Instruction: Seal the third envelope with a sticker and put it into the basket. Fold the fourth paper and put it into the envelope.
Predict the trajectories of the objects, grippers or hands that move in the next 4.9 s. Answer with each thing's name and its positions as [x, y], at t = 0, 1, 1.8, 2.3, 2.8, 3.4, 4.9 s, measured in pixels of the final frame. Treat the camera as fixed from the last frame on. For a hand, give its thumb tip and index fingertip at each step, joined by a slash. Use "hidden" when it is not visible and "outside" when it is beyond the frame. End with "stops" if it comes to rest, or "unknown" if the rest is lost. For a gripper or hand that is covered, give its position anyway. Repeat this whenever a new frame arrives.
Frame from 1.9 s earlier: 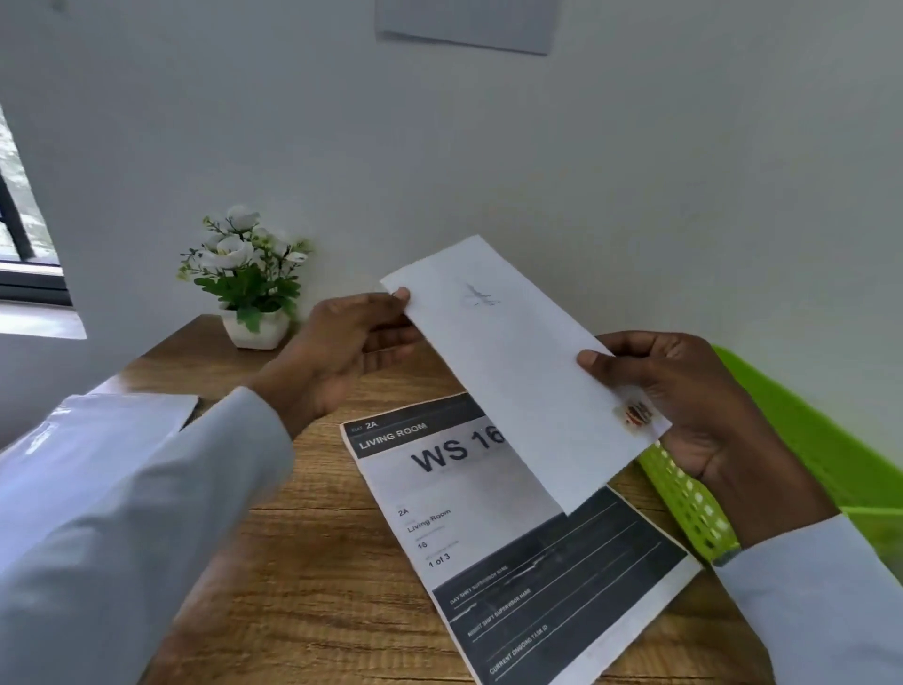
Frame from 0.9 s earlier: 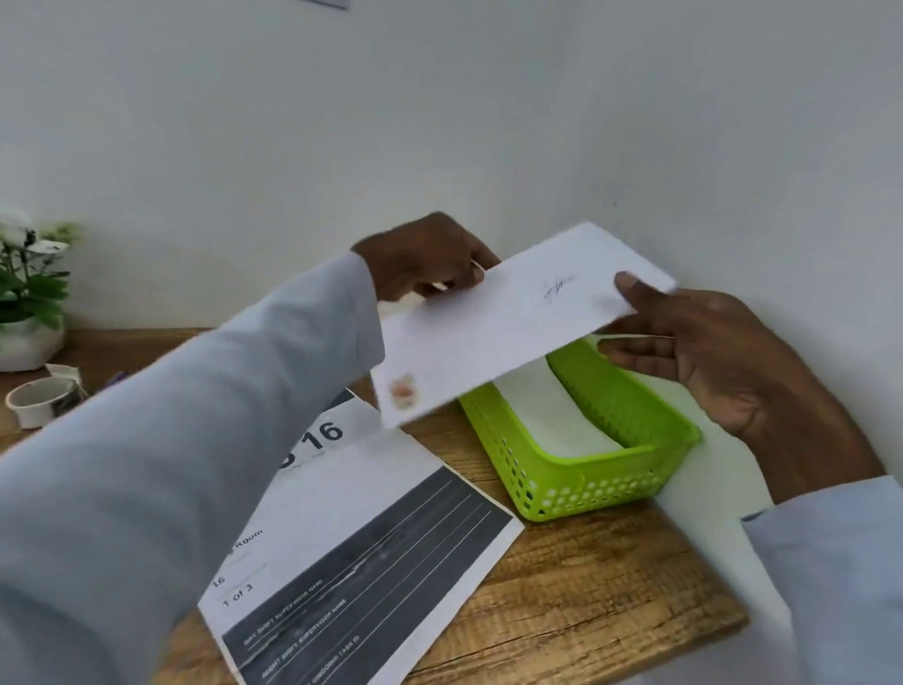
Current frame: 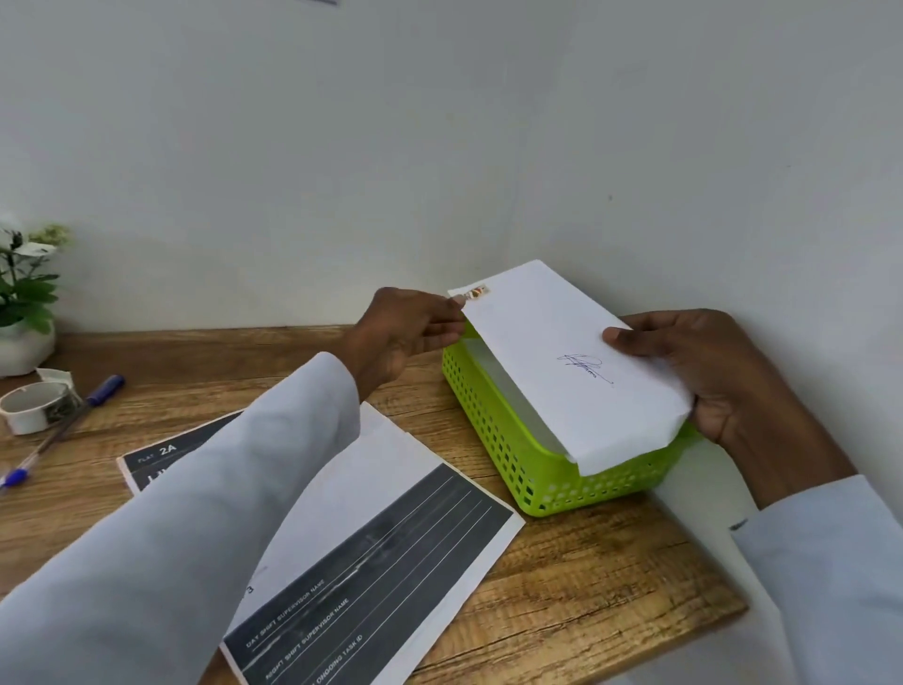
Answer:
white envelope with signature and stamp: [571, 364] [550, 363] [549, 346] [547, 380] [550, 405] [549, 404] [539, 400]
printed paper sheet: [332, 530] [332, 530] [332, 530] [332, 530] [332, 530] [332, 530] [349, 522]
left hand: [465, 307]/[458, 313] [494, 345]/[494, 336] [498, 327]/[494, 325] [517, 367]/[504, 364] [523, 363]/[503, 350] [508, 378]/[501, 383] [184, 483]/[171, 420]
right hand: [604, 342]/[603, 334] [595, 373]/[579, 364] [581, 396]/[566, 344] [604, 431]/[580, 418] [616, 438]/[611, 437] [611, 462]/[565, 439] [302, 486]/[363, 417]

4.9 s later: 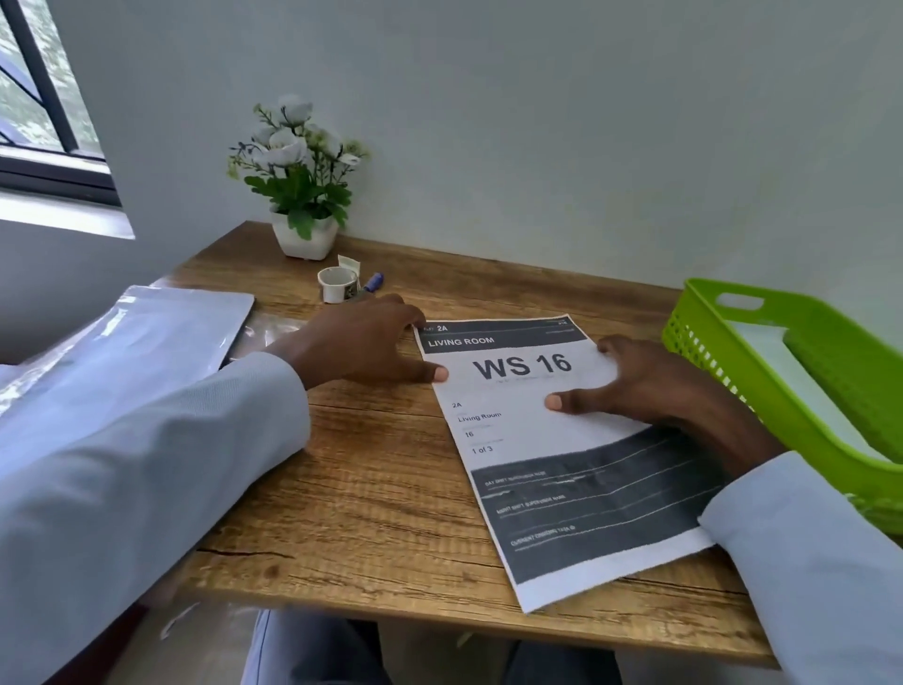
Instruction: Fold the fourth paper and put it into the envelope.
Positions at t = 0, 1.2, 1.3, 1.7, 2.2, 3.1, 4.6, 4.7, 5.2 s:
printed paper sheet: [557, 445] [509, 355] [512, 353] [523, 354] [509, 327] [520, 330] [347, 341] [357, 343] [504, 310]
plain white envelope: [134, 360] [134, 360] [134, 360] [134, 360] [134, 360] [134, 360] [203, 397] [199, 394] [280, 354]
left hand: [447, 369]/[429, 318] [433, 313]/[450, 294] [426, 303]/[449, 289] [441, 302]/[459, 310] [441, 319]/[431, 259] [446, 321]/[455, 297] [235, 368]/[159, 311] [235, 368]/[158, 291] [292, 272]/[303, 261]
right hand: [543, 399]/[583, 356] [575, 339]/[565, 315] [581, 333]/[566, 310] [599, 330]/[603, 320] [581, 333]/[573, 310] [620, 294]/[593, 288] [347, 325]/[374, 292] [357, 325]/[383, 294] [506, 268]/[520, 252]

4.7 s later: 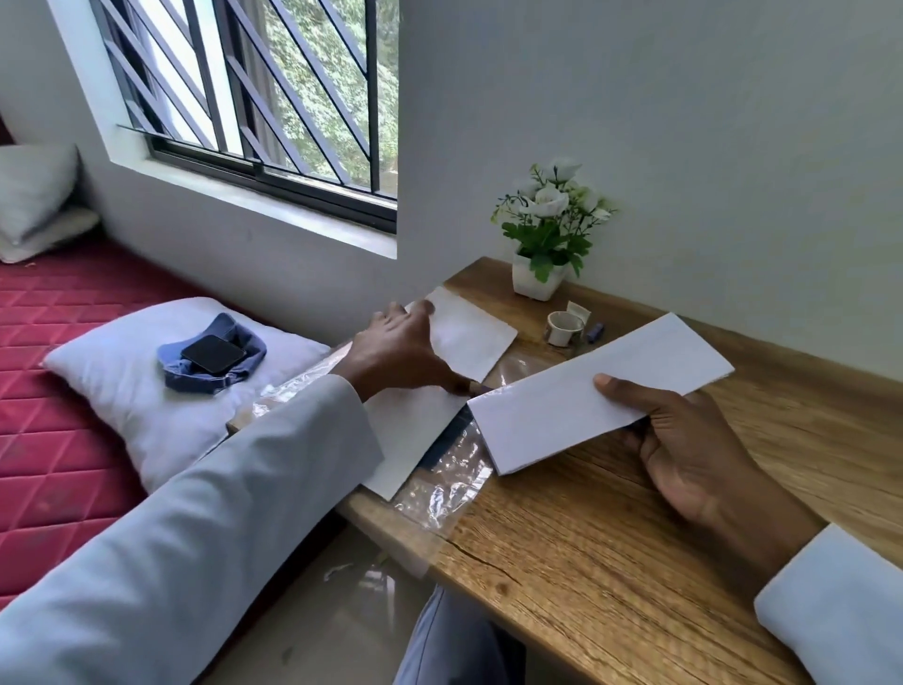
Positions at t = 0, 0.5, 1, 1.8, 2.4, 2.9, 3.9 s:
printed paper sheet: [595, 394] [780, 402] [859, 526] [893, 553] [888, 532] [895, 517] outside
plain white envelope: [423, 395] [515, 381] [698, 360] [723, 451] [667, 455] [625, 433] [651, 445]
left hand: [476, 387]/[429, 309] [553, 316]/[563, 308] [650, 302]/[661, 294] [753, 373]/[790, 375] [798, 434]/[786, 365] [848, 604]/[860, 436] [887, 619]/[898, 420]
right hand: [600, 378]/[626, 351] [798, 356]/[814, 338] [836, 461]/[831, 449] outside/[887, 421] [866, 454]/[854, 441] [883, 454]/[890, 441] outside

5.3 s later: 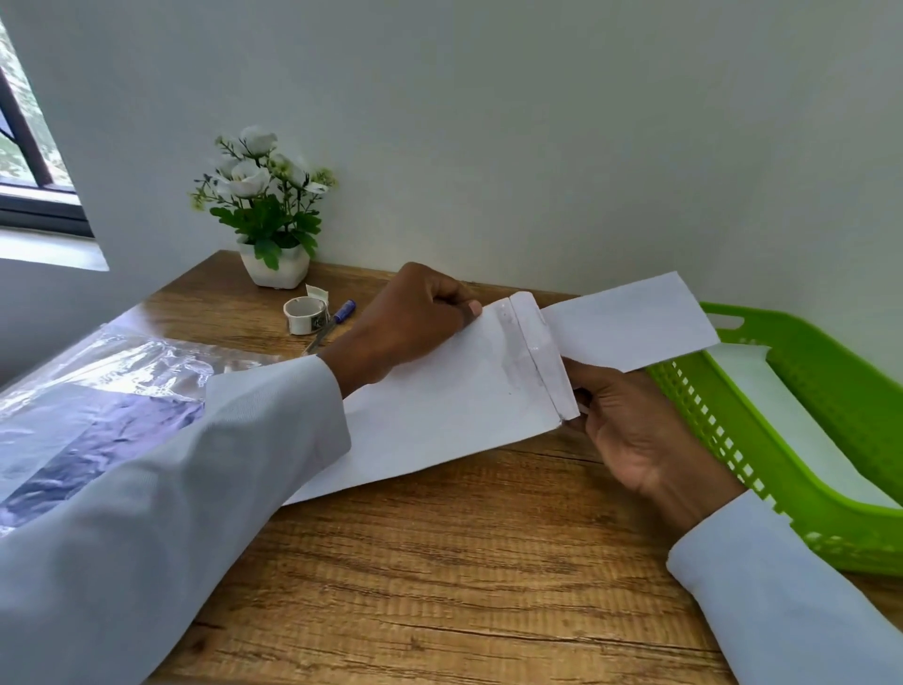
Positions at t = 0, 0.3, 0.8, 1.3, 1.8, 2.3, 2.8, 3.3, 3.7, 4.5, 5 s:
printed paper sheet: [621, 325] [618, 325] [588, 331] [556, 344] hidden hidden hidden hidden hidden hidden hidden
plain white envelope: [409, 403] [416, 397] [409, 395] [411, 396] [411, 397] [413, 406] [423, 431] [439, 441] [460, 448] [494, 460] [466, 444]
left hand: [475, 305]/[481, 326] [482, 309]/[479, 328] [475, 302]/[477, 311] [476, 305]/[480, 315] [484, 307]/[484, 320] [495, 308]/[497, 318] [494, 318]/[482, 334] [515, 297]/[506, 309] [480, 289]/[469, 238] [528, 298]/[510, 268] [493, 302]/[516, 262]
right hand: [549, 361]/[547, 335] [572, 326]/[562, 317] [563, 341]/[567, 333] [559, 349]/[573, 332] [546, 339]/[532, 349] [528, 351]/[513, 361] [538, 369]/[532, 361] [568, 330]/[572, 320] [575, 305]/[598, 253] [578, 299]/[623, 249] [560, 292]/[589, 247]

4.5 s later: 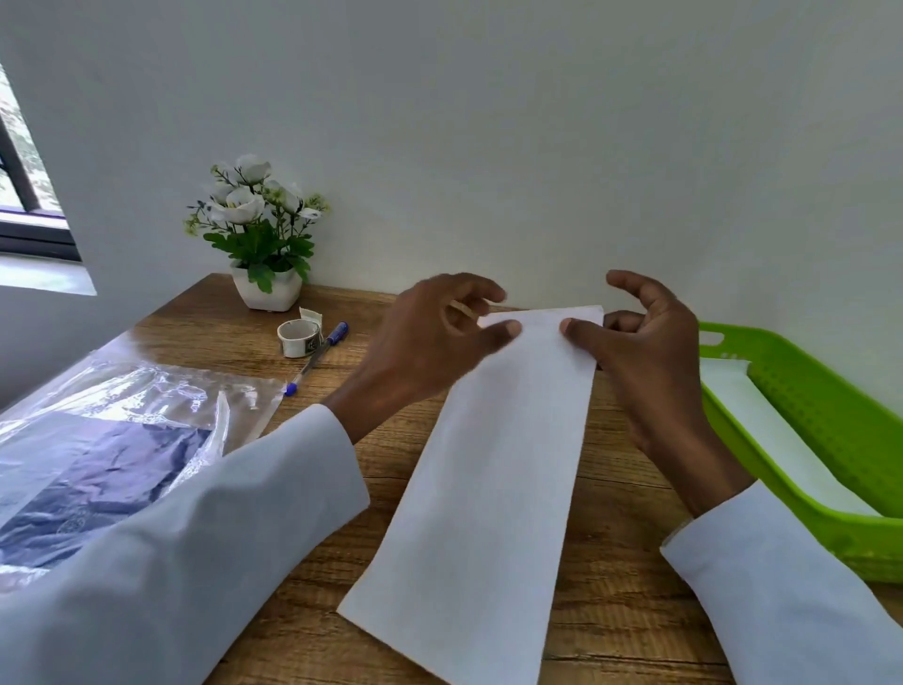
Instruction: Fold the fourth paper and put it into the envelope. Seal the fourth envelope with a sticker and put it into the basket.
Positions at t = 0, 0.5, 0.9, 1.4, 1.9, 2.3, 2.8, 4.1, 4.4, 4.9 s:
plain white envelope: [491, 480] [462, 465] [479, 483] [475, 493] [474, 508] [465, 508] [421, 502] [435, 413] [388, 395] [356, 454]
left hand: [520, 321]/[502, 292] [486, 325]/[507, 286] [470, 352]/[482, 323] [462, 342]/[474, 329] [506, 348]/[490, 328] [488, 344]/[482, 344] [453, 319]/[442, 327] [344, 296]/[341, 303] [252, 331]/[256, 321] [204, 408]/[213, 390]
right hand: [567, 321]/[609, 273] [551, 315]/[577, 272] [552, 342]/[543, 334] [559, 350]/[551, 338] [518, 345]/[527, 329] [513, 354]/[524, 337] [531, 362]/[541, 342] [524, 408]/[509, 393] [516, 373]/[509, 360] [468, 423]/[472, 406]

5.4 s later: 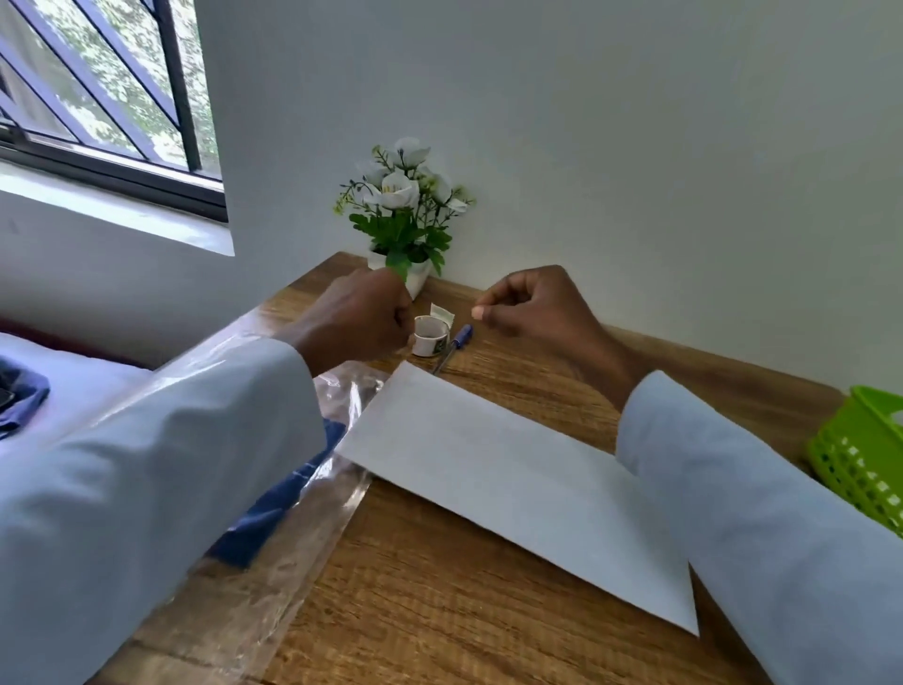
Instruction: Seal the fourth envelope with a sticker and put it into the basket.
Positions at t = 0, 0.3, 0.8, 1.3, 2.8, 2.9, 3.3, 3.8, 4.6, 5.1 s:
small green sticker: [442, 315] [440, 307] [443, 310] [454, 312] [616, 381] [630, 394] [647, 447] [663, 463] [666, 458] [672, 457]
left hand: [401, 325]/[405, 330] [444, 328]/[429, 320] [437, 338]/[445, 329] [432, 340]/[442, 337] [595, 382]/[579, 397] [606, 406]/[596, 404] [625, 436]/[621, 437] [616, 461]/[613, 420] [619, 451]/[636, 433] [638, 449]/[646, 432]
right hand: [475, 314]/[480, 310] [449, 315]/[453, 308] [452, 320]/[453, 315] [463, 324]/[461, 321] [635, 389]/[629, 365] [651, 403]/[651, 380] [683, 442]/[657, 413] [669, 465]/[679, 449] [675, 455]/[695, 438] [681, 451]/[698, 433]

